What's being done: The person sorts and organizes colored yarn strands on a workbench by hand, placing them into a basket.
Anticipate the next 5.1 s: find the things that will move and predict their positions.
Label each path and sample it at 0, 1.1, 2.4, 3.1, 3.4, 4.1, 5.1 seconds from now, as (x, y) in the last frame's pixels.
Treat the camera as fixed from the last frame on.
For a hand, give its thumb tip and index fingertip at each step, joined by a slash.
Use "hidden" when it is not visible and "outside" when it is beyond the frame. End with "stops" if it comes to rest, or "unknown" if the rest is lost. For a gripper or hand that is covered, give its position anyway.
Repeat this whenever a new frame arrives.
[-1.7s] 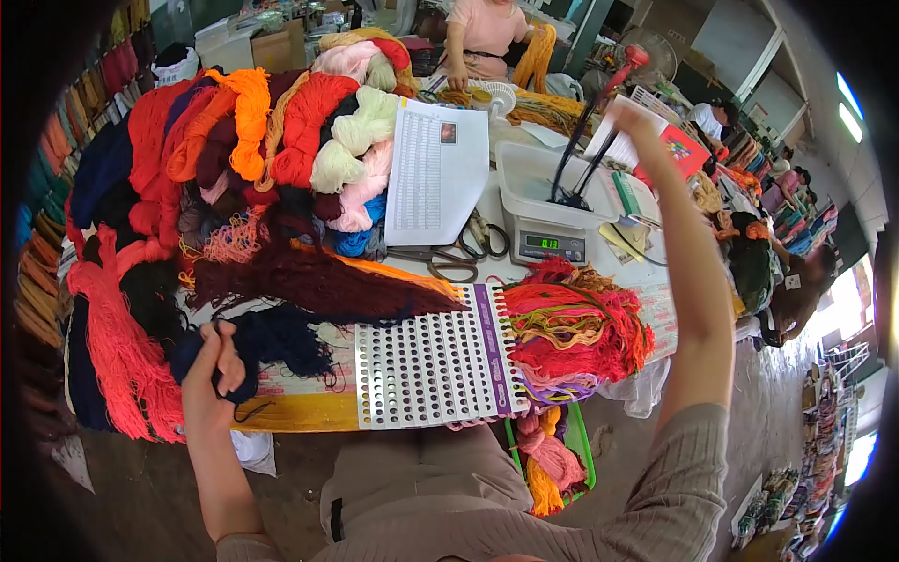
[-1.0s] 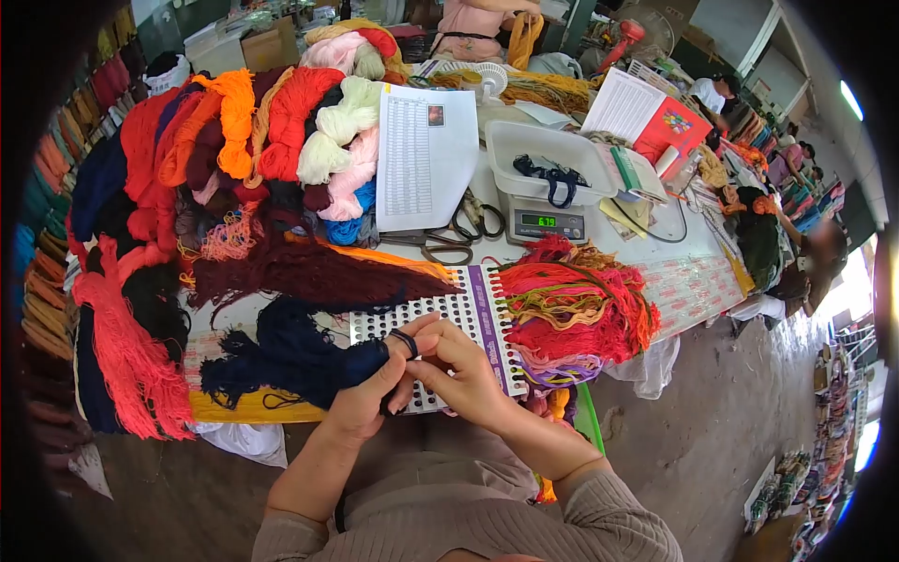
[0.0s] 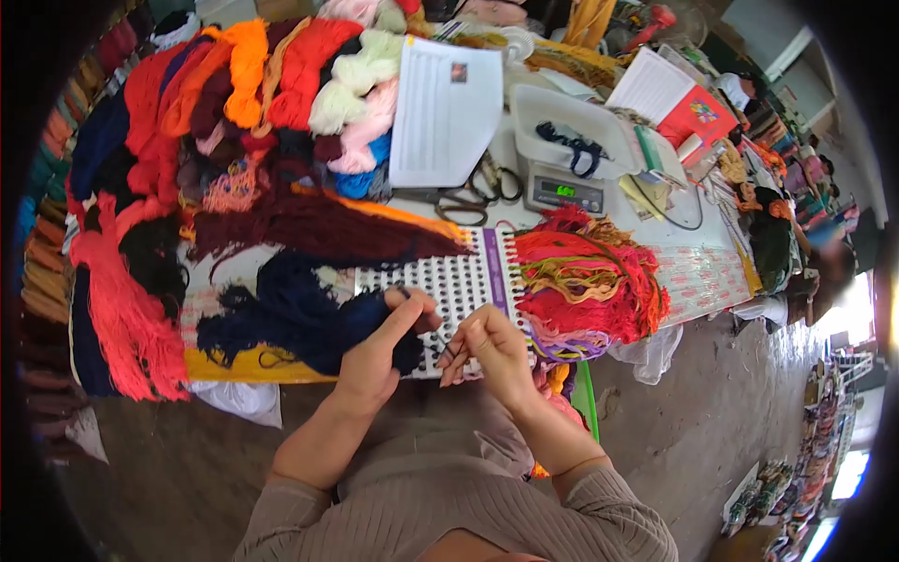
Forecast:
large navy yarn skein: (298, 312) (303, 312) (284, 315) (285, 321) (290, 320) (297, 318) (243, 277)
thin bundle of navy yarn strands: (570, 145) (570, 145) (462, 263) (447, 271) (452, 261) (459, 259) (601, 233)
left hand: (408, 303)/(422, 312) (407, 294)/(425, 301) (369, 300)/(426, 270) (365, 287)/(424, 297) (393, 299)/(449, 288) (397, 285)/(449, 281) (103, 234)/(115, 241)
right hand: (474, 320)/(461, 338) (478, 316)/(467, 323) (492, 296)/(489, 307) (468, 327)/(458, 304) (434, 333)/(435, 324) (451, 321)/(450, 322) (743, 241)/(737, 243)

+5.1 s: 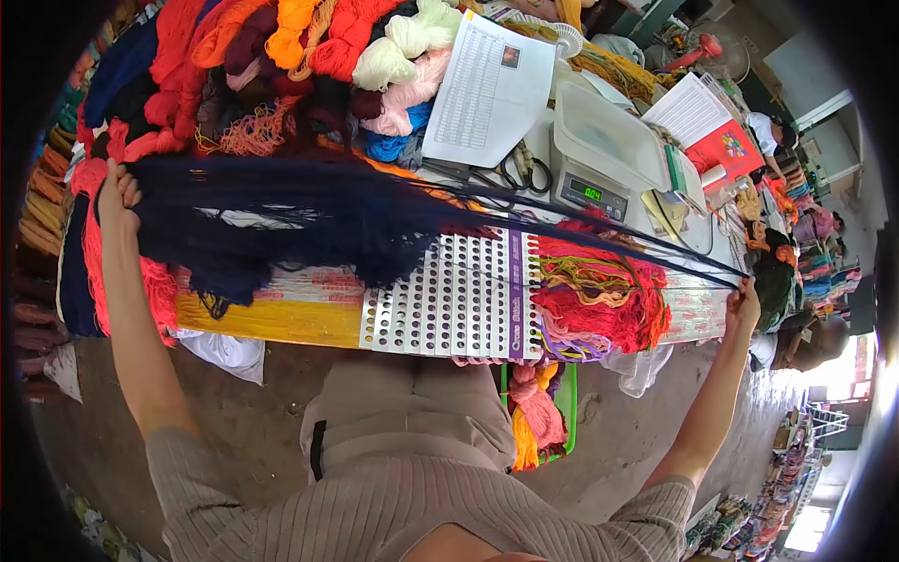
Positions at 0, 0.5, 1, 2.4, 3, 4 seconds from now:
large navy yarn skein: (253, 225) (267, 233) (288, 238) (321, 254) (314, 249) (341, 262)
thin bundle of navy yarn strands: (618, 242) (693, 205) (699, 126) (614, 155) stops
left hand: (110, 160)/(122, 169) (177, 167)/(196, 165) (207, 202)/(226, 202) (294, 205)/(321, 216) (315, 212)/(352, 224) (321, 227)/(356, 241)
right hand: (752, 277)/(746, 278) (815, 148)/(797, 136) unknown

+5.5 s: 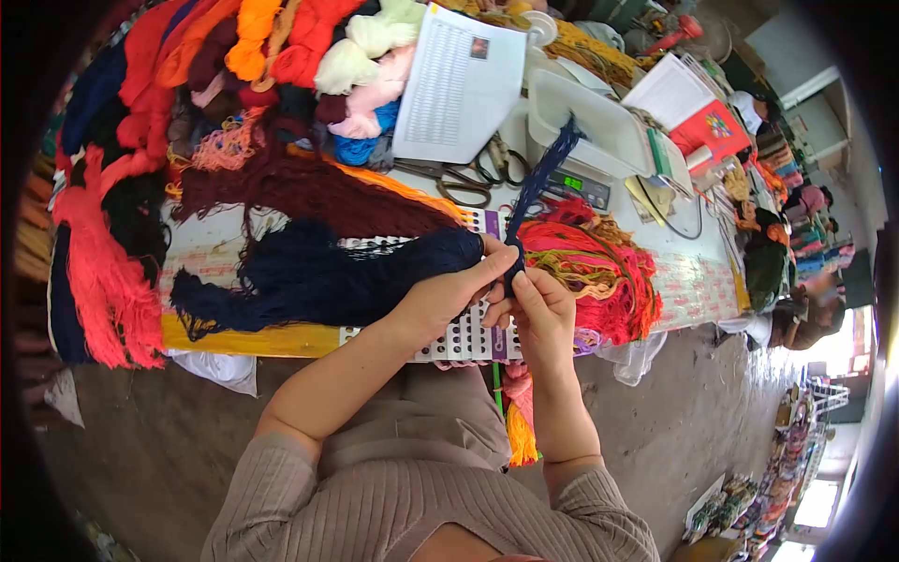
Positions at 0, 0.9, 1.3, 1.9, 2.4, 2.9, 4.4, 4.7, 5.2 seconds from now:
large navy yarn skein: (323, 278) (317, 276) (321, 274) (271, 246) (189, 240) (242, 251) (239, 268) (276, 290) (268, 271)
thin bundle of navy yarn strands: (531, 190) (509, 186) (514, 187) (622, 177) (653, 279) (663, 39) (594, 136) stops
left hand: (514, 248)/(507, 276) (490, 249)/(488, 271) (487, 247)/(490, 269) (185, 130)/(212, 99) (89, 174)/(100, 150) (195, 215)/(212, 218) (341, 266)/(387, 270) (406, 308)/(443, 303) (314, 256)/(359, 266)
right hand: (522, 277)/(502, 278) (516, 279)/(503, 286) (518, 282)/(505, 286) (715, 243)/(710, 241) (783, 205)/(773, 204) unknown

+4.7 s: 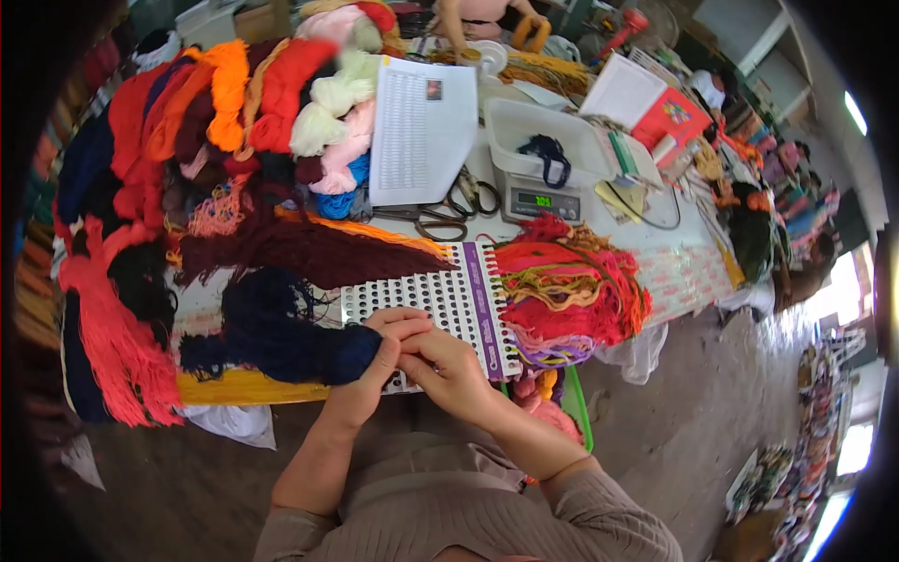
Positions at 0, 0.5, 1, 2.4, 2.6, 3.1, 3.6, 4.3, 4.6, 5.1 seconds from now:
large navy yarn skein: (281, 334) (272, 321) (271, 317) (263, 344) (267, 343) (277, 335) (280, 333) (305, 317) (324, 308) (339, 339)
thin bundle of navy yarn strands: (548, 156) (548, 156) (548, 156) (409, 265) (417, 268) (435, 270) (439, 273) (484, 275) (501, 271) (514, 306)
left hand: (391, 337)/(424, 329) (310, 304)/(349, 308) (303, 301)/(345, 303) (338, 311)/(399, 310) (346, 311)/(405, 305) (365, 310)/(397, 294) (391, 320)/(397, 295) (336, 296)/(373, 309) (343, 287)/(379, 299) (375, 317)/(401, 323)
right hand: (404, 356)/(398, 350) (612, 261)/(602, 272) (559, 200)/(568, 184) (393, 349)/(387, 335) (395, 348)/(396, 340) (426, 329)/(420, 333) (427, 335)/(421, 347) (575, 230)/(577, 213) (574, 232)/(577, 213) (522, 277)/(515, 249)

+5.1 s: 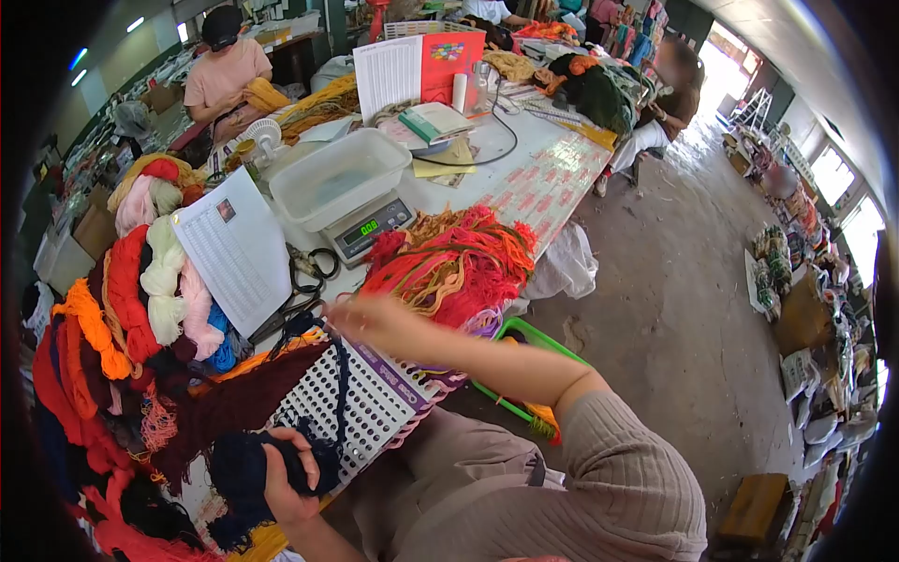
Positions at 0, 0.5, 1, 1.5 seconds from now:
large navy yarn skein: (253, 475) (259, 477) (261, 478) (248, 494)
left hand: (263, 444)/(286, 434) (285, 442)/(298, 425) (307, 439)/(305, 425) (283, 455)/(308, 442)
right hand: (350, 329)/(327, 313) (340, 456)/(340, 455) (341, 449)/(348, 458) (335, 444)/(337, 458)

